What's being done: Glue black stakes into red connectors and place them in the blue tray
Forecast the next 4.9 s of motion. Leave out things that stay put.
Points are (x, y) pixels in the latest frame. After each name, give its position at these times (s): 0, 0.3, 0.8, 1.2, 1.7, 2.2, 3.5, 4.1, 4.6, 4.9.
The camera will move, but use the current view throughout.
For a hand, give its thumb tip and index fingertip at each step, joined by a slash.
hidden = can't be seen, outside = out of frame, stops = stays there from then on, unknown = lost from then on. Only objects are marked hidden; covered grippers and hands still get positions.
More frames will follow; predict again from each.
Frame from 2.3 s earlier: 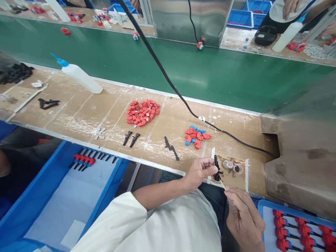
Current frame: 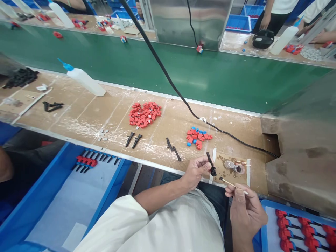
black plastic stake: (211, 164) (211, 165) (209, 166) (186, 164) (171, 156) (165, 154) (166, 167) (168, 157) (172, 153) (174, 150)
thin wooden glue swab: (233, 185) (249, 185) (244, 171) (245, 171) stops
left hand: (213, 164)/(213, 166) (212, 165)/(212, 166) (210, 166)/(209, 167) (186, 165)/(188, 165) (169, 157)/(173, 158) (164, 154)/(168, 155) (169, 166)/(167, 163) (167, 158)/(169, 154) (170, 153)/(174, 152) (173, 149)/(177, 149)
right hand: (237, 189)/(235, 185) (254, 187)/(252, 184) (244, 172)/(243, 170) (224, 168)/(228, 163) (196, 142)/(200, 145) (193, 142)/(199, 142) (254, 216)/(245, 212) (201, 144)/(202, 142) (200, 148)/(199, 142) (199, 152)/(198, 148)

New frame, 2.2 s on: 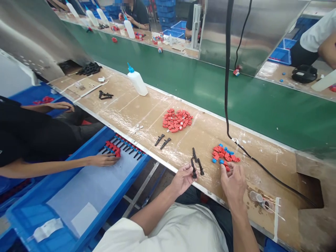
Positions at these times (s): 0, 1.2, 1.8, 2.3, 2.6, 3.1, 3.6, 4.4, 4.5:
black plastic stake: (193, 168) (191, 181) (196, 172) (202, 169) (205, 167) (217, 173) (226, 179) (222, 178) (223, 178)
red connector with blue tip: (226, 165) hidden (229, 168) (224, 169) (224, 172) (233, 184) (236, 191) (230, 191) (229, 191)
left hand: (194, 168)/(195, 169) (194, 181)/(191, 177) (198, 174)/(196, 169) (202, 169)/(202, 168) (206, 167)/(206, 167) (221, 174)/(218, 174) (232, 179)/(223, 180) (229, 179)/(219, 179) (229, 179)/(219, 180)
right hand: (224, 164)/(226, 165) outside (229, 168)/(229, 166) (225, 171)/(223, 164) (224, 174)/(222, 170) (232, 182)/(227, 175) (240, 191)/(231, 181) (233, 190)/(226, 179) (231, 190)/(226, 179)

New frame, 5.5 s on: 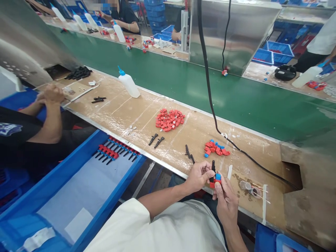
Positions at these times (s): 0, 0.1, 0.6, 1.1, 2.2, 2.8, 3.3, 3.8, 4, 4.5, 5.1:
black plastic stake: (213, 172) (213, 170) (214, 169) (216, 169) (217, 174) (214, 182) (212, 185) (215, 183) (215, 184) (223, 178) (215, 180)
red connector with blue tip: (216, 183) (216, 180) (222, 182) (221, 181) (221, 187) (220, 199) (216, 202) (218, 200) (218, 201) (232, 190) (221, 194)
left hand: (219, 173)/(212, 173) (218, 171)/(212, 172) (216, 172)/(216, 173) (220, 171)/(217, 175) (212, 185)/(226, 179) (213, 193)/(223, 195) (208, 194)/(216, 198) (213, 190)/(219, 196) (213, 191)/(219, 197) (220, 182)/(232, 178) (216, 180)/(224, 185)
right hand: (217, 182)/(215, 170) (217, 181)/(215, 171) (227, 183)/(211, 181) (224, 184)/(219, 177) (215, 190)/(223, 180) (212, 196)/(220, 189) (211, 197)/(215, 190) (211, 195)/(218, 191) (211, 195)/(218, 194) (236, 183)/(222, 196) (227, 189)/(215, 191)

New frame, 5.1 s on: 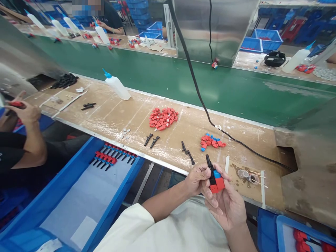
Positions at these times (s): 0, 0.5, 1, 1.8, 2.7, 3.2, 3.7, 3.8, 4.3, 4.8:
black plastic stake: (211, 170) (248, 213) outside outside hidden hidden hidden hidden hidden hidden
black plastic stake: (184, 148) (184, 148) (184, 148) (184, 148) (184, 148) (184, 148) (184, 148) (184, 148) (184, 148) (193, 152)
red connector with blue tip: (217, 183) (258, 236) outside outside hidden hidden hidden hidden hidden hidden
left hand: (211, 170)/(220, 174) (234, 208)/(251, 198) (267, 236)/(273, 238) (261, 220)/(262, 230) (209, 166)/(208, 168) (177, 118)/(178, 113) (199, 131)/(199, 129) (207, 137)/(207, 133) (193, 137)/(192, 136) (182, 142)/(183, 142)
right hand: (223, 177)/(212, 181) (268, 231)/(244, 219) outside outside unknown

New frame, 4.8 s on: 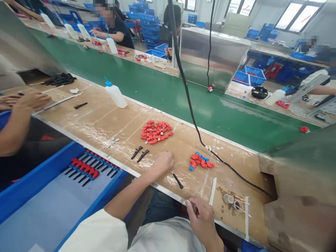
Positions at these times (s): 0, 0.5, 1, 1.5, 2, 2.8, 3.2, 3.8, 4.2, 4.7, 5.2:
black plastic stake: (179, 172) (190, 179) (201, 188) (208, 195) (206, 193) (205, 193) (207, 193) (210, 198) (215, 201) stops
thin wooden glue swab: (244, 211) (244, 211) (244, 211) (243, 214) (244, 213) (245, 210) (246, 213) (249, 215) (249, 214) (251, 217) (251, 218)
left hand: (169, 159)/(170, 158) (192, 174)/(193, 171) (203, 186)/(203, 184) (212, 193)/(209, 192) (210, 191)/(207, 190) (210, 193)/(206, 194) (213, 196)/(209, 195) (217, 201)/(212, 199) (221, 203)/(217, 203) (223, 203)/(217, 206) (224, 200)/(217, 204)
right hand: (188, 201)/(186, 208) (194, 196)/(191, 188) (198, 199)/(197, 194) (248, 218)/(254, 216) (244, 213)/(242, 211) (246, 210)/(241, 205) (249, 216)/(243, 210) (257, 216)/(251, 216) (257, 215)/(251, 217) (257, 217)/(252, 219) (257, 219)/(252, 218)

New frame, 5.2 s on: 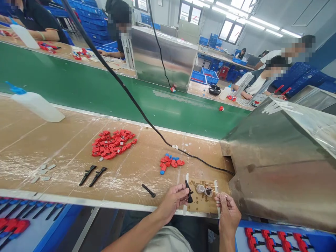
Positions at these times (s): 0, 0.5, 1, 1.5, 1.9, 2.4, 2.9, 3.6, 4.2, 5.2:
black plastic stake: (188, 192) (188, 190) (191, 194) (188, 193) (187, 192) (187, 192) (184, 190) (182, 189) stops
thin wooden glue swab: (218, 194) (221, 195) (207, 206) (200, 207) (197, 209) (195, 209) (197, 209) (194, 209) (192, 206) (190, 206)
left hand: (192, 188)/(188, 194) (191, 188)/(188, 192) (192, 192)/(192, 194) (190, 192)/(189, 195) (190, 191)/(188, 194) (188, 192)/(188, 194) (184, 190)/(186, 191) (183, 189)/(186, 189) (183, 186)/(185, 186) (184, 186)/(185, 188)
right hand: (222, 193)/(220, 193) (224, 197)/(224, 196) (210, 208)/(208, 206) (206, 211)/(201, 212) (205, 214)/(198, 213) (202, 218)/(195, 216) (200, 215)/(197, 211) (194, 213)/(194, 212) (192, 211)/(190, 211) (194, 214)/(191, 214)

